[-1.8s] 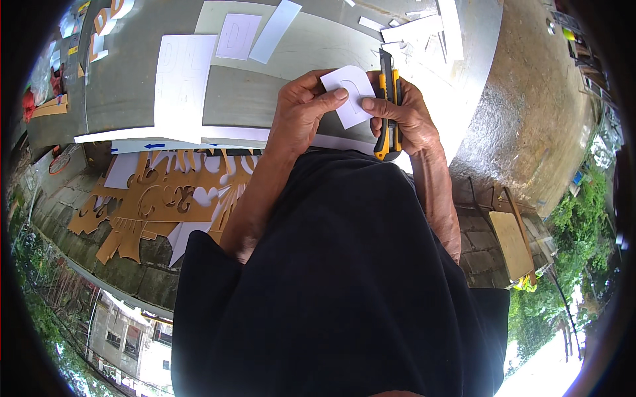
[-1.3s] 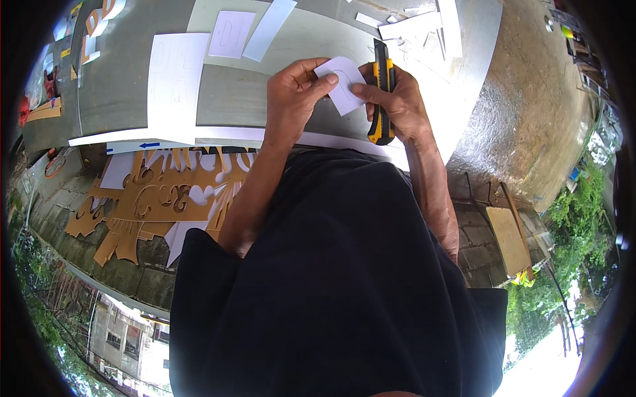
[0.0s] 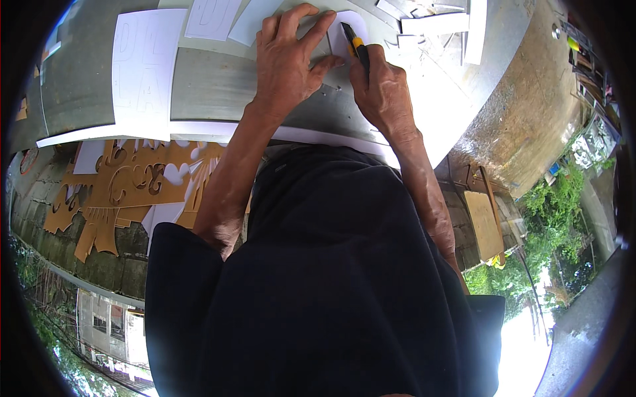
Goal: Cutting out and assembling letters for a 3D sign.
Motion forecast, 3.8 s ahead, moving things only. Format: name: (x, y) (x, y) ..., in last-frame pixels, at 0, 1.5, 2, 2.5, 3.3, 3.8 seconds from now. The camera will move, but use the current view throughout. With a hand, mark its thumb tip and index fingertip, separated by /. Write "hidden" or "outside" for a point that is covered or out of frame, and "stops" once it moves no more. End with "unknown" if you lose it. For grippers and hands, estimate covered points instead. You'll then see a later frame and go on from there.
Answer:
white foam letter D: (348, 36) (348, 38) (353, 36) (347, 37) (337, 45) (337, 47)
yellow and black utility knife: (360, 52) (359, 69) (365, 74) (391, 72) (378, 64) (369, 66)
left hand: (339, 60)/(342, 18) (340, 63)/(338, 22) (344, 62)/(341, 20) (340, 59)/(336, 16) (335, 48)/(335, 14) (339, 74)/(336, 36)
right hand: (353, 63)/(366, 66) (356, 85)/(369, 86) (360, 84)/(375, 89) (379, 68)/(386, 72) (370, 72)/(379, 75) (363, 74)/(376, 76)

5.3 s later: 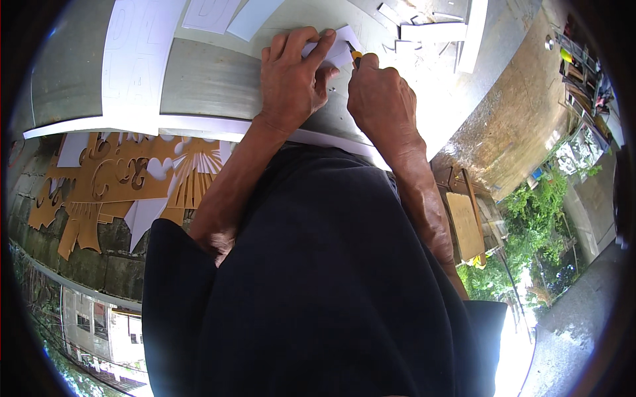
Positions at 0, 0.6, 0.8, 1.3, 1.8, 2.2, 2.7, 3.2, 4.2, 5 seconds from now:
white foam letter D: (337, 48) (337, 49) (337, 47) hidden hidden hidden (338, 47) (339, 48) (339, 51) (379, 52)
yellow and black utility knife: (358, 62) (363, 80) (351, 78) (344, 77) (344, 77) (344, 77) (343, 76) (337, 74) (398, 67) hidden
left hand: (331, 71)/(337, 38) (330, 73)/(327, 38) (320, 69)/(315, 42) unknown
right hand: (363, 84)/(369, 79) (357, 90)/(371, 93) (349, 89)/(362, 90) (342, 88)/(355, 84) (341, 89)/(355, 90) (341, 87)/(354, 87) (339, 87)/(354, 87) (343, 88)/(352, 90) (395, 73)/(412, 62) (392, 60)/(387, 47)

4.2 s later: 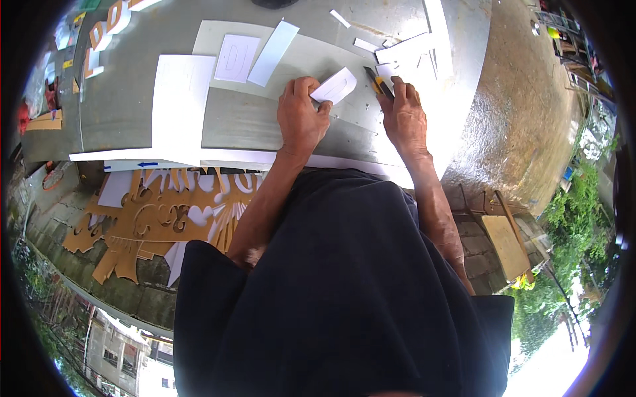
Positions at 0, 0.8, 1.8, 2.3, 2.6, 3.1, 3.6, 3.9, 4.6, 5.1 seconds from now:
white foam letter D: (335, 87) (353, 75) (333, 73) (329, 68) (309, 73) (362, 56) (364, 70) (363, 72) (367, 65) (358, 40)
yellow and black utility knife: (383, 87) hidden (381, 105) (381, 105) (381, 105) (381, 105) (381, 105) hidden hidden hidden
left hand: (327, 101)/(320, 80) (344, 84)/(349, 80) (333, 67)/(333, 65) (328, 65)/(328, 68) (296, 59)/(302, 70) (340, 74)/(340, 55) (334, 98)/(334, 73) (339, 98)/(338, 76) (351, 91)/(352, 85) (332, 77)/(334, 64)
right hand: (383, 94)/(394, 81) (363, 77)/(359, 70) (347, 69)/(347, 55) (352, 74)/(350, 69) (358, 56)/(356, 45) (380, 53)/(369, 42) (434, 53)/(385, 47) (385, 74)/(368, 57) (359, 74)/(363, 67) (369, 70)/(353, 51)

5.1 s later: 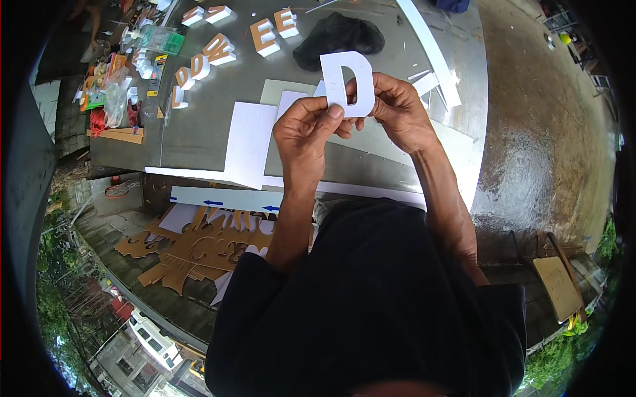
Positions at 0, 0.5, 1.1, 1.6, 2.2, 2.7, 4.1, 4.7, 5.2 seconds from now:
white foam letter D: (348, 84) (347, 98) (342, 120) (346, 121) stops
yellow and black utility knife: hidden hidden (401, 137) (366, 133) (363, 133) (361, 133) (356, 144) (355, 145) (371, 138)
left hand: (336, 108)/(339, 102) (341, 117)/(341, 112) (343, 137)/(325, 119) (348, 140)/(333, 116) (349, 144)/(333, 116) stops
right hand: (358, 101)/(347, 92) (375, 114)/(376, 106) (404, 151)/(412, 136) (372, 144)/(368, 121) (369, 144)/(364, 121) (368, 146)/(362, 122) (372, 165)/(363, 130) (372, 163)/(364, 131) (377, 142)/(372, 124)

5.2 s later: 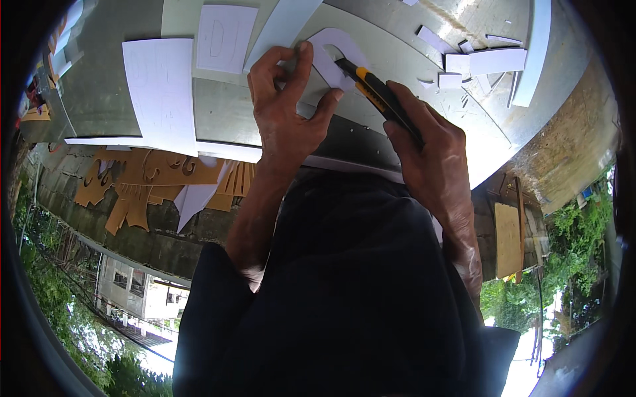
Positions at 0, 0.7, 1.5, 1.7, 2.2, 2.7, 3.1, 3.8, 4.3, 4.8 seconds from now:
yellow and black utility knife: (378, 94) (356, 102) (358, 107) (359, 110) (363, 113) (368, 121) (358, 105) (353, 103) (354, 114) (361, 115)
right hand: (392, 127)/(392, 86) (385, 130)/(382, 86) (385, 140)/(384, 96) (386, 146)/(386, 101) (396, 156)/(391, 105) (392, 138)/(394, 98) (379, 127)/(383, 88) (376, 127)/(377, 85) (388, 149)/(386, 104) (392, 131)/(390, 96)

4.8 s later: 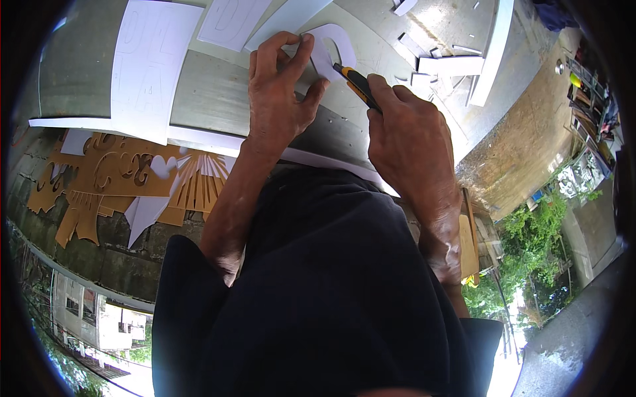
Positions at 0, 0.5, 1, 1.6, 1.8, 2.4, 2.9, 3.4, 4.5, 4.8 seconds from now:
white foam letter D: (330, 53) (335, 34) (336, 37) (345, 72) (352, 90) (349, 94) (349, 110) (368, 113) (350, 104) (324, 61)
yellow and black utility knife: (362, 88) (416, 70) (428, 90) (428, 90) (428, 90) (428, 90) (428, 90) (428, 90) (418, 67) (418, 116)
left hand: (320, 81)/(315, 38) (330, 71)/(314, 19) (324, 63)/(323, 11) (331, 65)/(329, 37) (342, 81)/(347, 47) (346, 87)/(356, 53) (343, 94)/(349, 61) (358, 106)/(367, 68) (339, 108)/(334, 64) (311, 72)/(301, 58)
right hand: (375, 114)/(374, 84) (409, 102)/(429, 71) (353, 78)/(352, 58) (380, 77)/(369, 64) (363, 95)/(349, 85) (360, 104)/(354, 88) (351, 123)/(352, 115) (379, 123)/(375, 110) (408, 84)/(433, 70) (403, 129)/(413, 108)

